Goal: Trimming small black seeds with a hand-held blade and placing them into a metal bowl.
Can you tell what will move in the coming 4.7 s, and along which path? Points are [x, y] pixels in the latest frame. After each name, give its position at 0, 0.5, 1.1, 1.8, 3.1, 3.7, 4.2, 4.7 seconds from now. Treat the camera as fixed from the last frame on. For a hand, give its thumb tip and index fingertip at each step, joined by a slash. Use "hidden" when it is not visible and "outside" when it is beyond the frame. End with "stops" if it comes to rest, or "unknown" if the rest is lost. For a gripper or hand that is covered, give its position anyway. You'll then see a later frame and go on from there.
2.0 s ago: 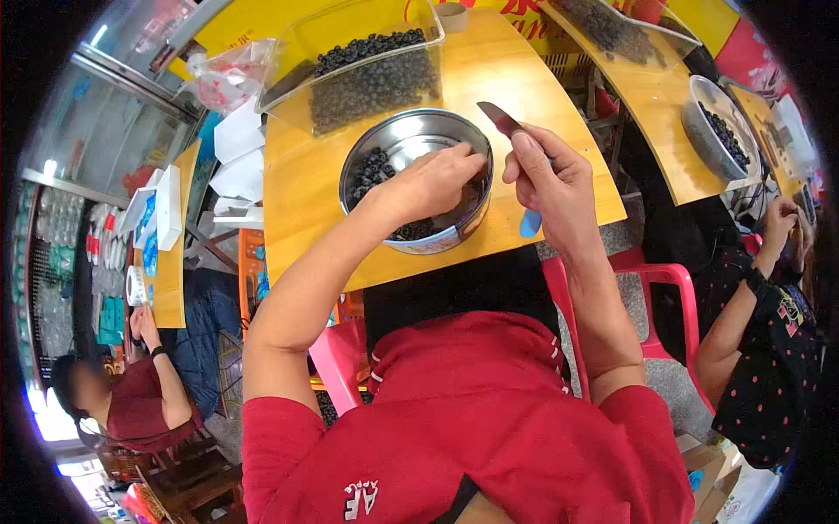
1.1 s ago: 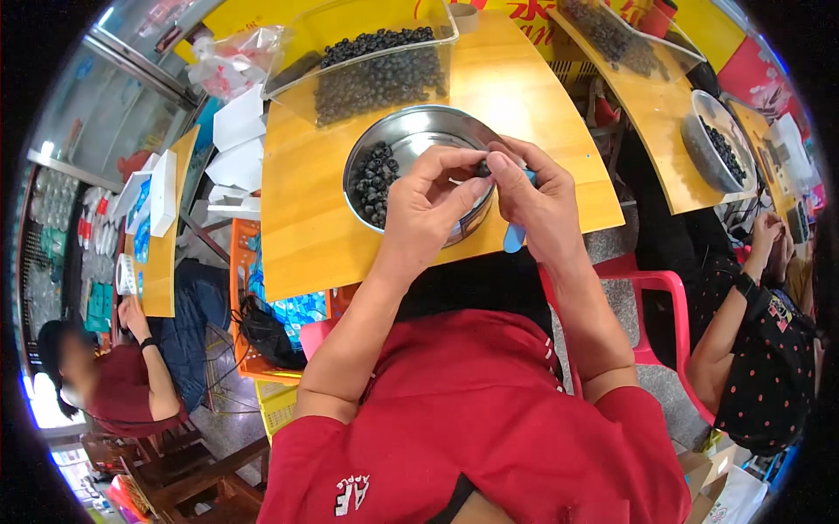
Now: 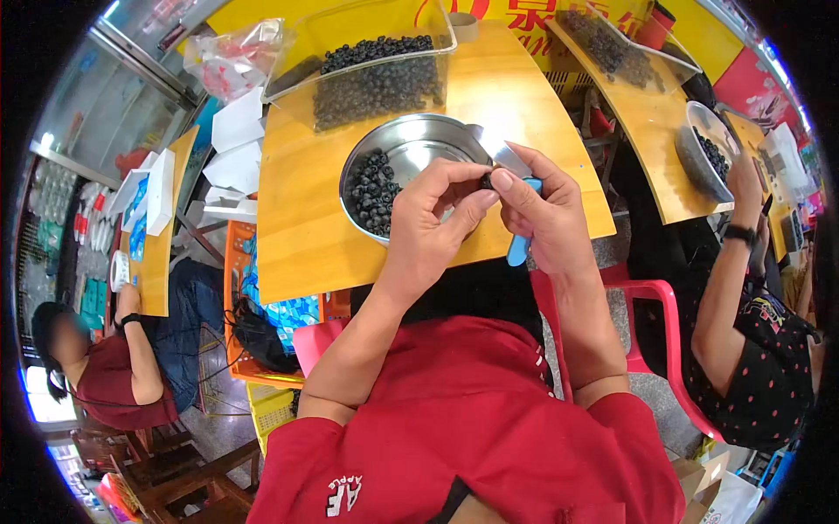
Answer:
small knife with blue handle: [527, 181] [513, 184] [500, 197] [501, 195] [526, 174] [527, 168] stops
small black seed: [488, 181] [470, 177] [457, 188] [457, 187] hidden hidden hidden hidden
left hand: [490, 194]/[488, 172] [471, 191]/[472, 171] [460, 194]/[465, 174] [457, 201]/[459, 173] [408, 102]/[411, 77] [418, 206]/[421, 199] [425, 193]/[434, 186] [458, 194]/[464, 174]
right hand: [503, 179]/[495, 146] [506, 178]/[489, 152] [490, 191]/[470, 162] [491, 191]/[474, 161] [516, 168]/[498, 145] [518, 159]/[501, 139] [514, 163]/[495, 146] [512, 159]/[497, 144]

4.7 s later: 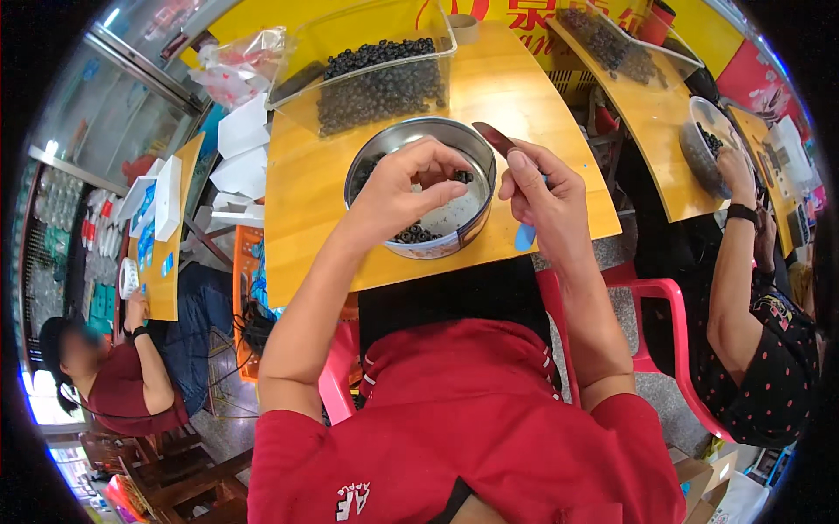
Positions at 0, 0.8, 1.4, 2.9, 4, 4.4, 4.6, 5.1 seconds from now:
small knife with blue handle: [524, 166] [523, 176] [520, 178] [505, 190] [506, 188] [517, 174] [542, 155] [523, 165]
small black seed: [461, 177] [479, 177] [477, 179] [460, 187] [463, 181] [467, 162] hidden hidden
left hand: [460, 195]/[466, 175] [480, 189]/[480, 165] [475, 191]/[478, 170] [455, 195]/[459, 179] [458, 189]/[469, 174] [456, 167]/[467, 148] [361, 70]/[357, 52] [405, 184]/[403, 179]
right hand: [512, 159]/[498, 144] [495, 167]/[485, 152] [498, 169]/[485, 155] [488, 183]/[468, 166] [492, 181]/[472, 161] [507, 167]/[488, 161] [535, 148]/[515, 143] [521, 157]/[497, 157]

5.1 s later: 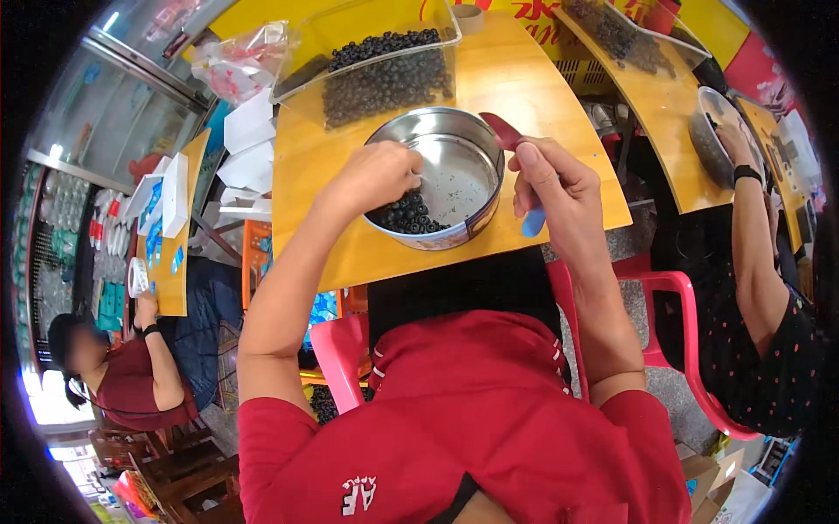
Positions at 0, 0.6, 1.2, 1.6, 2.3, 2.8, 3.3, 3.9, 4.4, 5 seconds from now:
small knife with blue handle: [534, 157] [521, 173] [532, 179] [528, 179] [513, 183] [513, 187] [510, 190] [530, 183] [527, 182] [528, 174]
left hand: [414, 176]/[412, 171] [415, 189]/[408, 180] [475, 190]/[475, 169] [480, 192]/[483, 170] [463, 184]/[466, 165] [465, 194]/[468, 175] [456, 191]/[461, 168] [482, 201]/[481, 176] [479, 200]/[481, 181] [409, 75]/[413, 65]
right hand: [531, 148]/[507, 148] [526, 154]/[494, 153] [502, 163]/[490, 155] [496, 169]/[488, 158] [497, 179]/[485, 136] [499, 181]/[473, 163] [494, 183]/[469, 163] [494, 171]/[489, 148] [494, 178]/[482, 154] [508, 163]/[490, 145]

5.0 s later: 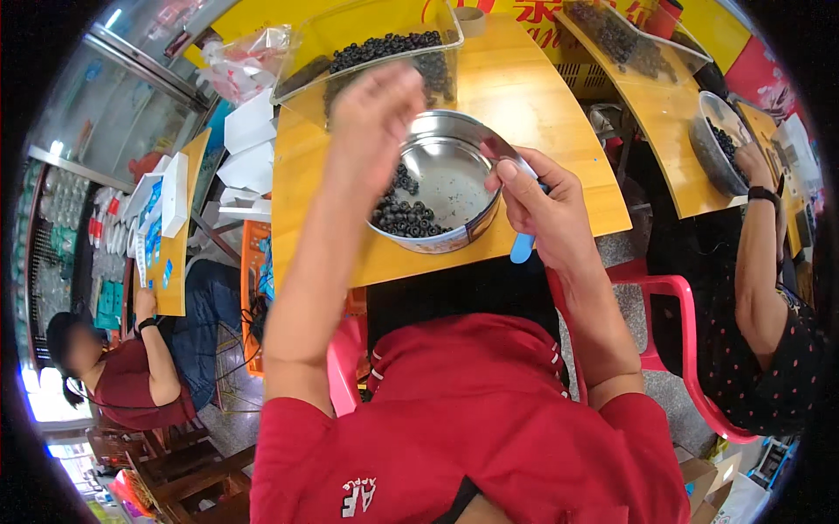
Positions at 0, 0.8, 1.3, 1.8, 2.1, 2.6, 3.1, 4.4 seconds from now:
small knife with blue handle: [527, 177] [535, 172] [527, 180] [523, 182] [523, 183] [521, 182] [507, 188] [521, 170]
small black seed: hidden [439, 176] [478, 181] [478, 177] [478, 177] [480, 183] [464, 174] hidden
left hand: [409, 77]/[413, 67] [437, 183]/[440, 169] [475, 197]/[477, 168] [477, 192]/[482, 169] [477, 195]/[480, 176] [476, 195]/[477, 178] [459, 183]/[462, 166] [395, 78]/[394, 66]
right hand: [507, 166]/[489, 148] [512, 163]/[493, 148] [496, 170]/[484, 151] [495, 170]/[482, 151] [493, 170]/[483, 151] [500, 169]/[484, 153] [496, 179]/[474, 155] [518, 155]/[495, 144]

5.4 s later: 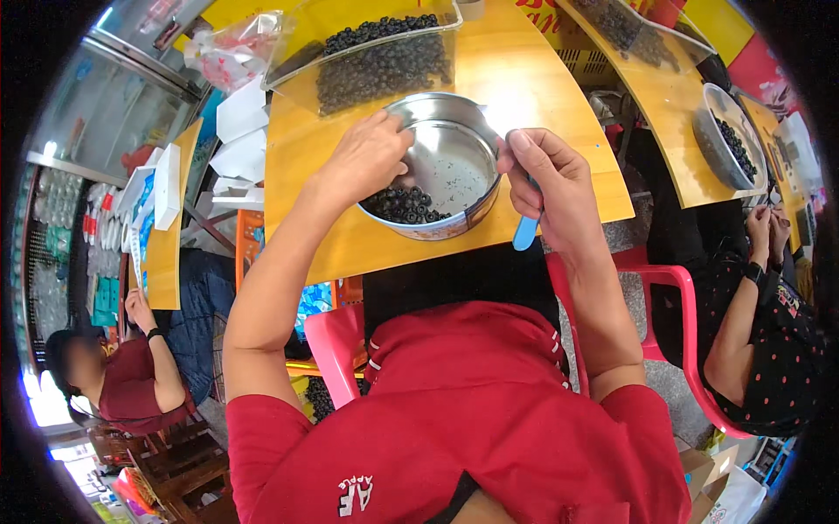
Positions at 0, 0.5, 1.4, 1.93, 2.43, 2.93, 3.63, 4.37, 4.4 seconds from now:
small knife with blue handle: [524, 160] [521, 160] [521, 165] [524, 169] [529, 167] [518, 166] [509, 174] stops
small black seed: hidden [444, 153] [470, 158] [476, 166] [480, 165] [469, 155] [467, 168] stops
left hand: [400, 163]/[401, 150] [438, 167]/[436, 152] [474, 170]/[476, 148] [478, 174]/[481, 156] [479, 179]/[482, 159] [467, 165]/[471, 148] [466, 174]/[471, 160] [467, 182]/[468, 168] [468, 181]/[468, 167]
right hand: [522, 137]/[501, 143] [510, 140]/[495, 146] [487, 157]/[490, 140] [485, 157]/[490, 144] [496, 155]/[495, 144] [503, 158]/[484, 129] [494, 166]/[472, 144] [497, 166]/[472, 151] [496, 166]/[472, 151]

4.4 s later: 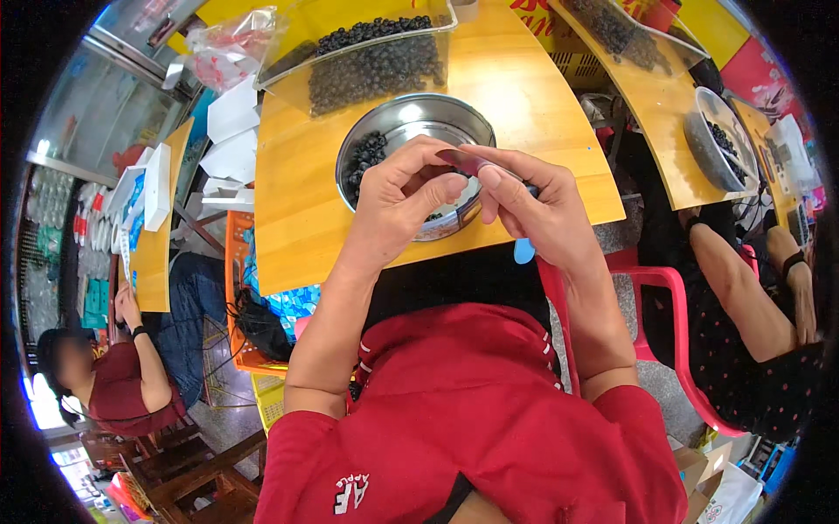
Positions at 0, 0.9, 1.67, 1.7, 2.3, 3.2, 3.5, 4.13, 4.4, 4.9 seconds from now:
small knife with blue handle: [505, 178] [529, 156] [519, 166] [519, 166] [514, 168] [502, 177] [502, 177] [509, 166] [510, 172] [506, 175]
left hand: [460, 183]/[460, 169] [361, 45]/[357, 29] [474, 178]/[477, 157] [476, 180]/[479, 159] [476, 174]/[474, 155] [454, 174]/[460, 157] [454, 186]/[458, 166] [460, 188]/[461, 163] [468, 193]/[470, 171] [455, 175]/[460, 151]
right hand: [489, 168]/[465, 153] [514, 139]/[495, 140] [489, 148]/[483, 140] [489, 149]/[483, 140] [489, 151]/[481, 143] [489, 165]/[468, 144] [487, 168]/[464, 154] [490, 163]/[474, 149] [482, 166]/[472, 150] [492, 165]/[472, 145]

